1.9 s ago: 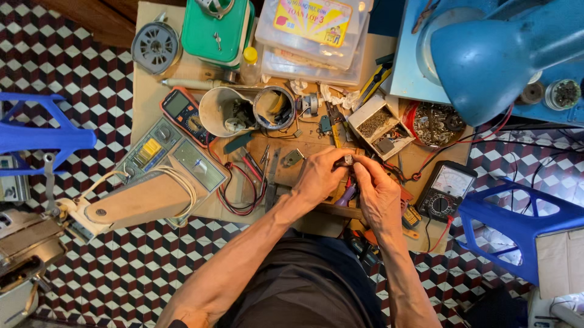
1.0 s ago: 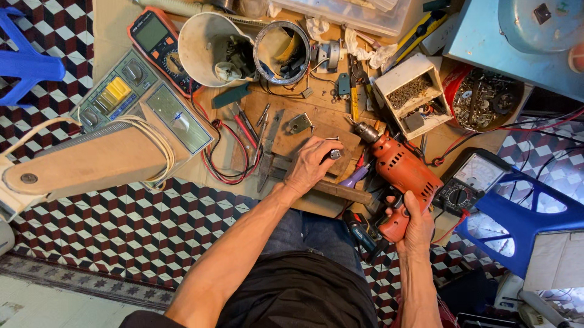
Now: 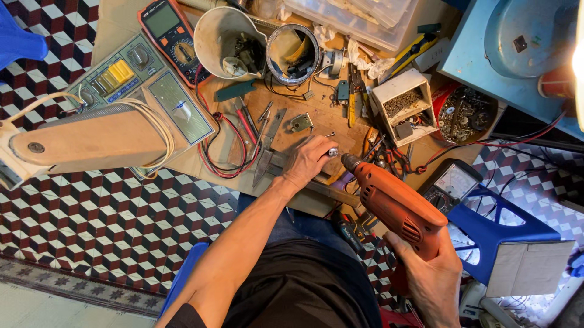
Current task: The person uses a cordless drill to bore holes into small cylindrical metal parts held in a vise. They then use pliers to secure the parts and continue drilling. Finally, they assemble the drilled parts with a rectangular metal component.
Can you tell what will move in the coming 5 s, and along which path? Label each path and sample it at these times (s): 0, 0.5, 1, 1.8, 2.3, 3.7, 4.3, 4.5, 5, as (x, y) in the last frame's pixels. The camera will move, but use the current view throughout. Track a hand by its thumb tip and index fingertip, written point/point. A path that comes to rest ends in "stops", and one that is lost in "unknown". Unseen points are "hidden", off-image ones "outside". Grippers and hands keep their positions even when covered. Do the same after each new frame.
orange electric drill: (399, 207) (398, 206) (394, 203) (396, 191) (390, 188) (402, 193) (394, 192) (395, 193) (399, 195)
right hand: (392, 236)/(411, 215) (390, 232)/(408, 211) (387, 233)/(408, 206) (385, 208)/(415, 183) (379, 208)/(410, 180) (394, 203)/(419, 180) (383, 208)/(411, 181) (385, 209)/(412, 182) (390, 210)/(416, 184)

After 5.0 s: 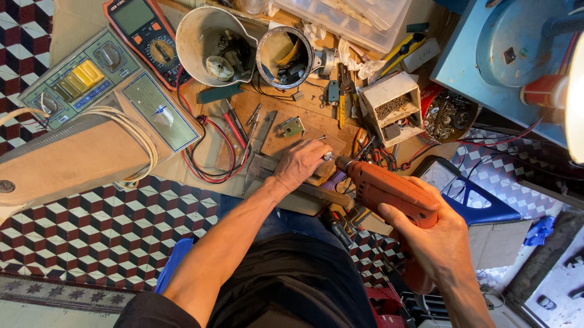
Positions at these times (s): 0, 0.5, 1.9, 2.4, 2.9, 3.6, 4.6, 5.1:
right hand: (385, 211)/(407, 182) (390, 210)/(409, 182) (386, 210)/(407, 183) (385, 210)/(406, 180) (385, 210)/(406, 182) (389, 209)/(406, 183) (375, 214)/(393, 182) (387, 207)/(403, 178)

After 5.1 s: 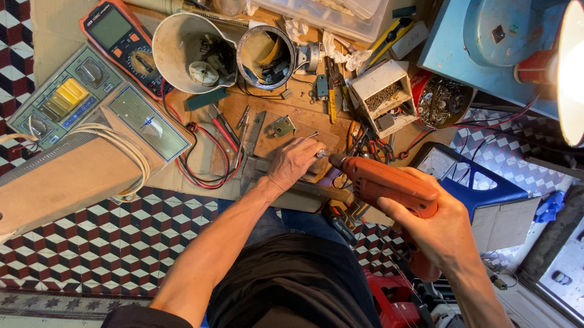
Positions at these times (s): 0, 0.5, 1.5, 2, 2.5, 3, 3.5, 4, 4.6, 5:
orange electric drill: (389, 186) (441, 225) (382, 207) (382, 206) (376, 204) (377, 201) (372, 198) (370, 193) (370, 188) (369, 181)
small metal cylinder: (320, 154) (315, 163) (307, 150) (309, 151) (309, 152) (312, 155) (310, 154) stops
left hand: (316, 158)/(322, 146) (310, 170)/(317, 158) (315, 155)/(306, 145) (313, 157)/(308, 144) (310, 158)/(311, 145) (308, 161)/(316, 147) (308, 158)/(312, 147) stops
right hand: (385, 204)/(401, 172) (435, 247)/(453, 212) (378, 228)/(398, 196) (379, 227)/(397, 195) (371, 226)/(391, 192) (372, 219)/(393, 188) (363, 217)/(386, 184) (364, 213)/(386, 179) (362, 208)/(385, 174) (361, 199)/(384, 164)

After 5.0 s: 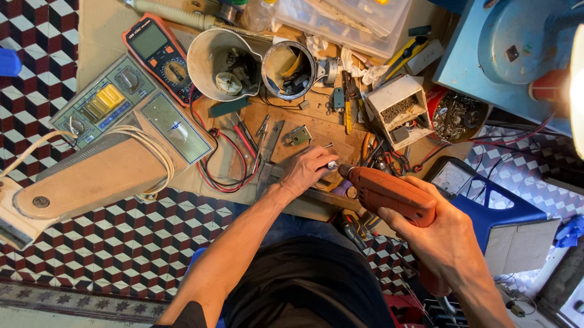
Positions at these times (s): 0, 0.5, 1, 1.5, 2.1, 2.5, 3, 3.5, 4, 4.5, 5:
orange electric drill: (391, 195) (392, 192) (386, 193) (438, 250) (406, 203) (396, 192) (413, 176) stops
small metal cylinder: (331, 165) (327, 161) (334, 164) (353, 172) (351, 171) (358, 169) (347, 161) (354, 153) (353, 152) (328, 140) (311, 121)
left hand: (330, 173)/(335, 159) (332, 171)/(335, 162) (330, 171)/(333, 161) (334, 169)/(335, 159) (331, 167)/(336, 155) (338, 165)/(344, 154) (341, 164)/(344, 153) (352, 157)/(357, 146) (349, 154)/(355, 143) (342, 154)/(343, 145) (328, 150)/(330, 133)
right hand: (383, 211)/(406, 179) (382, 205)/(405, 176) (378, 207)/(405, 178) (462, 263)/(451, 248) (436, 214)/(421, 196) (422, 206)/(406, 191) (404, 213)/(394, 207) (379, 221)/(391, 214) (368, 221)/(383, 213) (360, 233)/(379, 224) (362, 268)/(369, 264)

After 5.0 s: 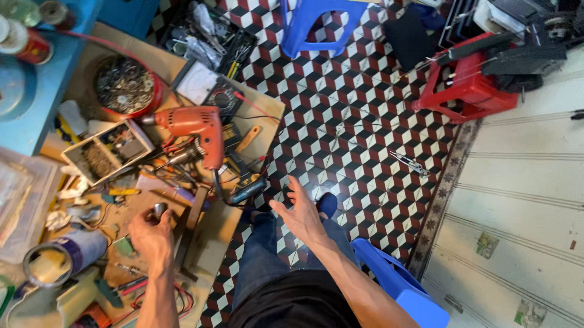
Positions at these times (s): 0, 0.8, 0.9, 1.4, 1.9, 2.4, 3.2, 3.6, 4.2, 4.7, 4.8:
small metal cylinder: (159, 210) hidden hidden hidden hidden outside outside outside outside outside outside
steel tongue-and-groove pliers: (410, 163) (410, 163) (410, 163) (498, 265) (442, 246) (348, 229) (183, 284) (119, 287) (64, 278) (52, 285) (54, 287)
left hand: (170, 210)/(152, 210) (366, 214)/(369, 218) (377, 219)/(378, 222) (461, 271)/(450, 271) (430, 255)/(422, 245) (366, 263)/(368, 251) outside outside outside outside outside
right hand: (274, 204)/(294, 176) (396, 235)/(389, 237) (407, 234)/(398, 237) (499, 248)/(492, 272) (431, 261)/(434, 264) (372, 277)/(366, 263) outside outside outside outside outside

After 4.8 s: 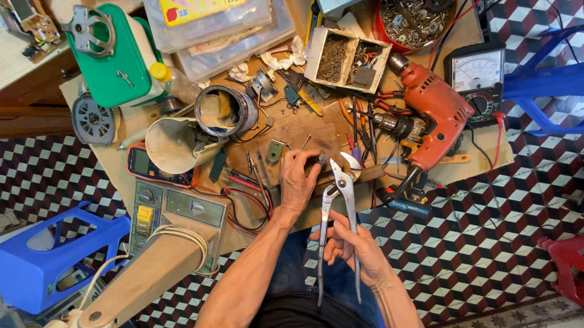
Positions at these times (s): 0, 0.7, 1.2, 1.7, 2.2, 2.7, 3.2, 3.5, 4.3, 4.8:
small metal cylinder: (321, 159) (317, 158) (319, 159) (323, 159) (324, 159) (331, 161) (330, 158) (333, 160) (335, 166) (333, 166)
steel tongue-and-groove pliers: (340, 197) (323, 192) (320, 188) (322, 187) (314, 185) (316, 186) (317, 179) (314, 182) (309, 187) (302, 191)
left hand: (317, 164)/(315, 153) (311, 164)/(307, 152) (311, 166)/(309, 151) (314, 189)/(298, 175) (321, 214)/(295, 202) (312, 212)/(292, 198) (321, 211)/(294, 194) (316, 205)/(293, 189) (304, 209)/(293, 193) (300, 231)/(275, 208)
right hand: (340, 222)/(323, 210) (329, 219)/(308, 212) (323, 212)/(300, 214) (310, 217)/(299, 214) (299, 211)/(288, 203) (311, 240)/(311, 232) (310, 186)/(324, 200) (308, 170)/(322, 194) (309, 171)/(311, 191) (307, 173)/(308, 192)

